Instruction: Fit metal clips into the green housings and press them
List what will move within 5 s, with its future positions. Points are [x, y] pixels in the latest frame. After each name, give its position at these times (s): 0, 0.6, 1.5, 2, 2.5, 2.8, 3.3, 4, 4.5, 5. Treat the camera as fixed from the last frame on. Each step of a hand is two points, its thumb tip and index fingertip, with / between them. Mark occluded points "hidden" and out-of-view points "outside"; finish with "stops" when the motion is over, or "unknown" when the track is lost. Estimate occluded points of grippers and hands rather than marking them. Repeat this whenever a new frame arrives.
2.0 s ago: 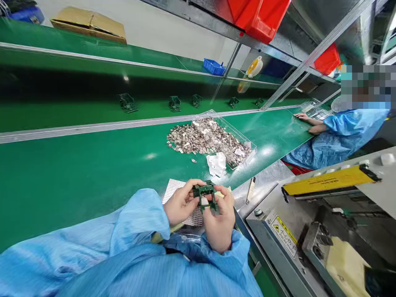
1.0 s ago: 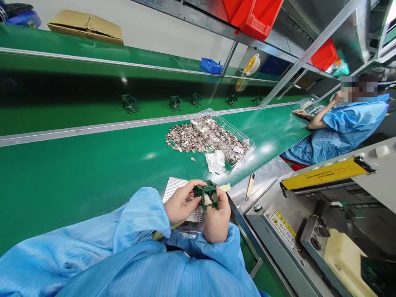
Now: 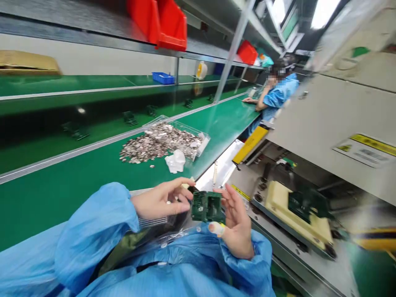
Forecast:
green plastic housing: [207, 206] [374, 248] [298, 198] stops
green plastic housing: [306, 206] [309, 199] [214, 208] [217, 204] [12, 159] [44, 141] stops
green plastic housing: hidden hidden hidden hidden hidden hidden outside [81, 193] [138, 202] [139, 204]
small metal clip: [152, 167] [152, 167] [152, 167] [152, 167] [152, 167] [150, 163] [141, 172] [118, 192] [145, 205] hidden
left hand: [190, 207]/[196, 186] [325, 217]/[317, 188] [217, 215]/[220, 199] [214, 218]/[220, 197] [33, 148]/[4, 144] [23, 147]/outside outside [91, 200]/[76, 186] [145, 212]/[136, 189] [143, 210]/[136, 192]
right hand: [209, 224]/[227, 186] [388, 262]/outside outside unknown

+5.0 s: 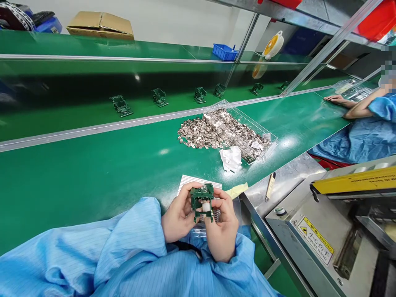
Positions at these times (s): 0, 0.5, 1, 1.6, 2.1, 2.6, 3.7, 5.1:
green plastic housing: [202, 202] [201, 202] [201, 206] [214, 190] [215, 192] [214, 190] [212, 194] [236, 221]
left hand: [208, 213]/[202, 188] [201, 200]/[200, 190] [205, 206]/[202, 194] [217, 194]/[212, 180] [220, 195]/[214, 181] [219, 194]/[213, 180] [213, 195]/[211, 181] [237, 224]/[236, 204]
right hand: [206, 207]/[204, 206] [205, 207]/[208, 202] [204, 206]/[213, 210] [218, 212]/[216, 225] [217, 211]/[212, 227] [217, 215]/[211, 230] [225, 206]/[223, 203] [236, 224]/[246, 204]

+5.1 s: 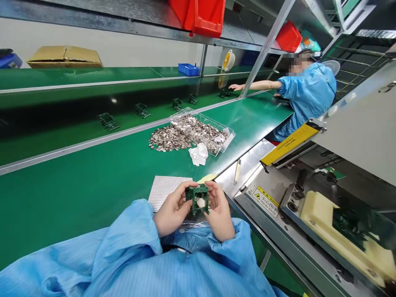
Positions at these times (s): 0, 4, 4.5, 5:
green plastic housing: hidden [24, 154] [105, 172] [168, 182]
small metal clip: hidden [162, 155] [177, 171] [176, 184]
left hand: [198, 201]/[198, 186] [30, 151]/[0, 144] [109, 181]/[91, 160] [170, 192]/[165, 174]
right hand: [199, 202]/[206, 184] [161, 154]/[166, 158] [181, 172]/[179, 173] [180, 187]/[177, 189]

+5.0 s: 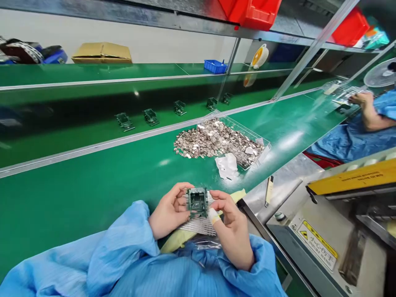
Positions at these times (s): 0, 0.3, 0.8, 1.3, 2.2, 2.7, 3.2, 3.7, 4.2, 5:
green plastic housing: [197, 202] [198, 208] [200, 212] [198, 212] [196, 213] [202, 224] [199, 200] [211, 195] [210, 193] [214, 204]
left hand: [200, 215]/[193, 190] [198, 217]/[195, 193] [196, 215]/[197, 198] [195, 216]/[192, 199] [192, 220]/[195, 203] [199, 229]/[200, 213] [206, 212]/[198, 196] [214, 203]/[208, 188] [212, 201]/[207, 186] [208, 209]/[212, 194]
right hand: [211, 211]/[209, 213] [207, 218]/[205, 217] [203, 221]/[201, 218] [203, 220]/[199, 214] [196, 217]/[200, 218] [208, 227]/[210, 231] [228, 228]/[225, 226] [218, 221]/[214, 236] [217, 230]/[213, 236] [215, 210]/[213, 208]

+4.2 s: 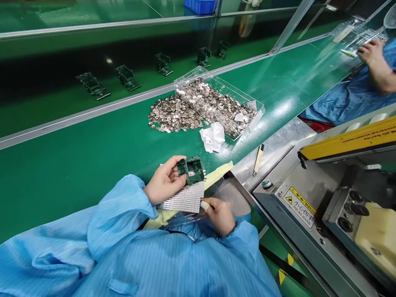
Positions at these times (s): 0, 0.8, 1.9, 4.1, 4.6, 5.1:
green plastic housing: hidden hidden outside [60, 97] [89, 90] [89, 90]
green plastic housing: [191, 170] [194, 182] hidden hidden hidden hidden
left hand: [193, 178]/[188, 162] [188, 187]/[192, 171] [392, 269]/outside [69, 93]/[40, 82] outside outside
right hand: [203, 202]/[199, 209] [196, 188]/[193, 186] unknown

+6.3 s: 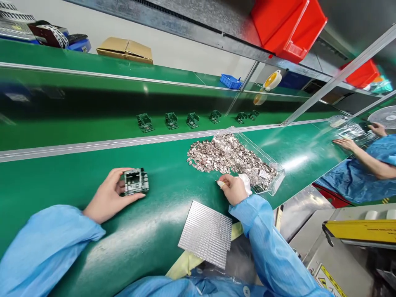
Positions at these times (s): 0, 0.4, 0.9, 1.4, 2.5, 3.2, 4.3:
green plastic housing: [136, 181] [204, 210] [207, 223] [206, 225] [206, 233] [224, 240] [225, 225]
small metal clip: [218, 181] [218, 223] hidden hidden hidden hidden hidden
left hand: [145, 194]/[137, 172] [212, 225]/[204, 198] [209, 232]/[209, 208] [204, 226]/[205, 210] [205, 236]/[204, 221] [234, 249]/[221, 227] [231, 227]/[227, 214]
right hand: [220, 183]/[219, 185] [223, 225]/[219, 227] [214, 233]/[213, 236] [212, 231]/[210, 234] [208, 238]/[214, 241] [251, 272]/[240, 262] [236, 256]/[231, 251]

